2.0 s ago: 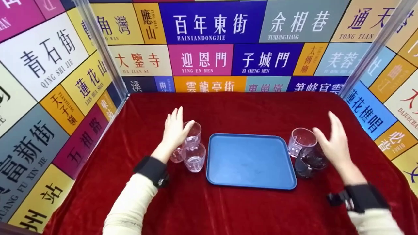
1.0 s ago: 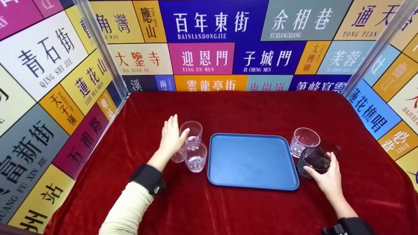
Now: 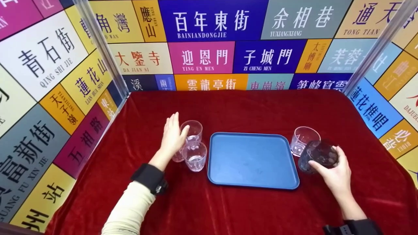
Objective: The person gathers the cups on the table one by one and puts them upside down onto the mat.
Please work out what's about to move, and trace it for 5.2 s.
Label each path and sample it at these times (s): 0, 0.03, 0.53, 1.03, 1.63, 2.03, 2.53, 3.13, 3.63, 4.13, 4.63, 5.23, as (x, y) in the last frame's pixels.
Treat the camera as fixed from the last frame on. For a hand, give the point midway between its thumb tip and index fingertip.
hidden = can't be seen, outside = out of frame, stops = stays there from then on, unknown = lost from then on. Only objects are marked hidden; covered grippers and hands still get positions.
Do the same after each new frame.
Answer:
dark smoky cup: (317, 157) (317, 155) (297, 138) (264, 125) (254, 124) (251, 125) (247, 124) (229, 138) (224, 141) stops
left hand: (187, 117) (188, 117) (207, 115) (229, 114) (249, 115) (248, 120) (244, 119) (236, 129) (234, 132) (233, 132) (232, 117) (185, 101)
right hand: (326, 151) (326, 150) (314, 133) (286, 124) (267, 120) (264, 121) (261, 120) (289, 108) (315, 112) (326, 118) (335, 123) (340, 144)

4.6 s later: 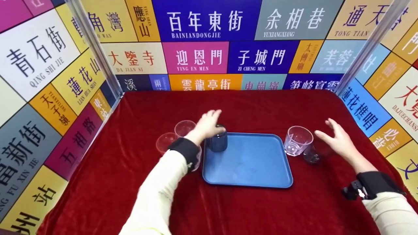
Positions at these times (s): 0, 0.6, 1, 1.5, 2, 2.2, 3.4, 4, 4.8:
dark smoky cup: (317, 152) (317, 152) (317, 152) (318, 152) (338, 136) (339, 116) (253, 111) (242, 115) (227, 136)
left hand: (226, 117) (179, 101) (168, 113) (168, 116) (170, 116) (173, 114) (231, 100) (243, 110) (233, 128)
right hand: (327, 122) (331, 142) (326, 145) (323, 146) (344, 129) (345, 111) (262, 106) (250, 110) (271, 107)

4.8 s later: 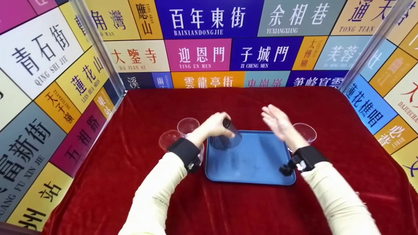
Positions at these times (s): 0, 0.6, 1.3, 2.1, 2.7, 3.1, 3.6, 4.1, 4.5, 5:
dark smoky cup: (230, 133) (224, 156) (219, 155) stops
clear faceted cup: (304, 134) (304, 134) (304, 134) (301, 138) (301, 138) (302, 132) (288, 120) (264, 109) (249, 111) (249, 111)
left hand: (236, 125) (234, 147) (228, 150) (234, 142) (230, 124) (226, 121) (228, 118) (242, 113) (250, 109) (252, 111)
right hand: (274, 104) (323, 97) (316, 125) (312, 130) (309, 132) (307, 126) (296, 112) (279, 103) (261, 106) (260, 107)

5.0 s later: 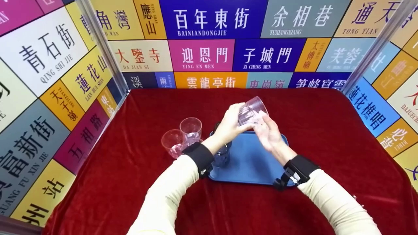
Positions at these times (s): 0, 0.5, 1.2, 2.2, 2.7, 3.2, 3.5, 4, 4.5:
clear faceted cup: (251, 112) (257, 122) (248, 142) (247, 137) stops
left hand: (255, 112) (259, 121) (257, 134) (261, 128) (261, 126) (214, 93) (176, 112) (173, 143) (178, 138)
right hand: (263, 108) (296, 108) (305, 112) (308, 114) (306, 115) (307, 115) (310, 116) (309, 118) (311, 120)

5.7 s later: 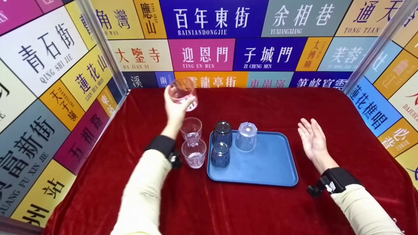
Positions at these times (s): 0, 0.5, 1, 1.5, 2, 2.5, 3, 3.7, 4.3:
pink translucent cup: (184, 95) (218, 97) (236, 104) (242, 107) (249, 105) (257, 132) (249, 158) stops
left hand: (185, 89) (215, 91) (233, 98) (241, 100) (228, 97) (216, 94) (208, 98) (195, 106) (182, 120)
right hand: (316, 117) (310, 109) (262, 100) (252, 104) (261, 101) (265, 121) (249, 151) (245, 151) (283, 118)

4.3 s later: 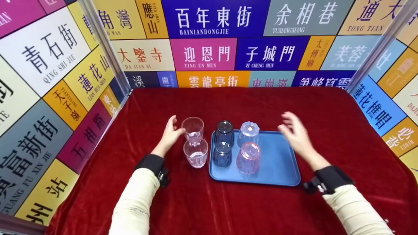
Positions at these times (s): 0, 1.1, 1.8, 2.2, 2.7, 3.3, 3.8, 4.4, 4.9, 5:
clear faceted cup: (193, 130) (193, 129) (188, 116) (196, 105) (219, 100) (240, 105) (240, 106) (274, 112) (280, 135) (278, 137)
left hand: (184, 119) (194, 124) (186, 110) (190, 100) (212, 95) (234, 99) (233, 101) (205, 102) (183, 118) (184, 123)
right hand: (286, 118) (311, 127) (314, 127) (312, 126) (285, 110) (251, 105) (251, 106) (284, 108) (285, 126) (283, 126)

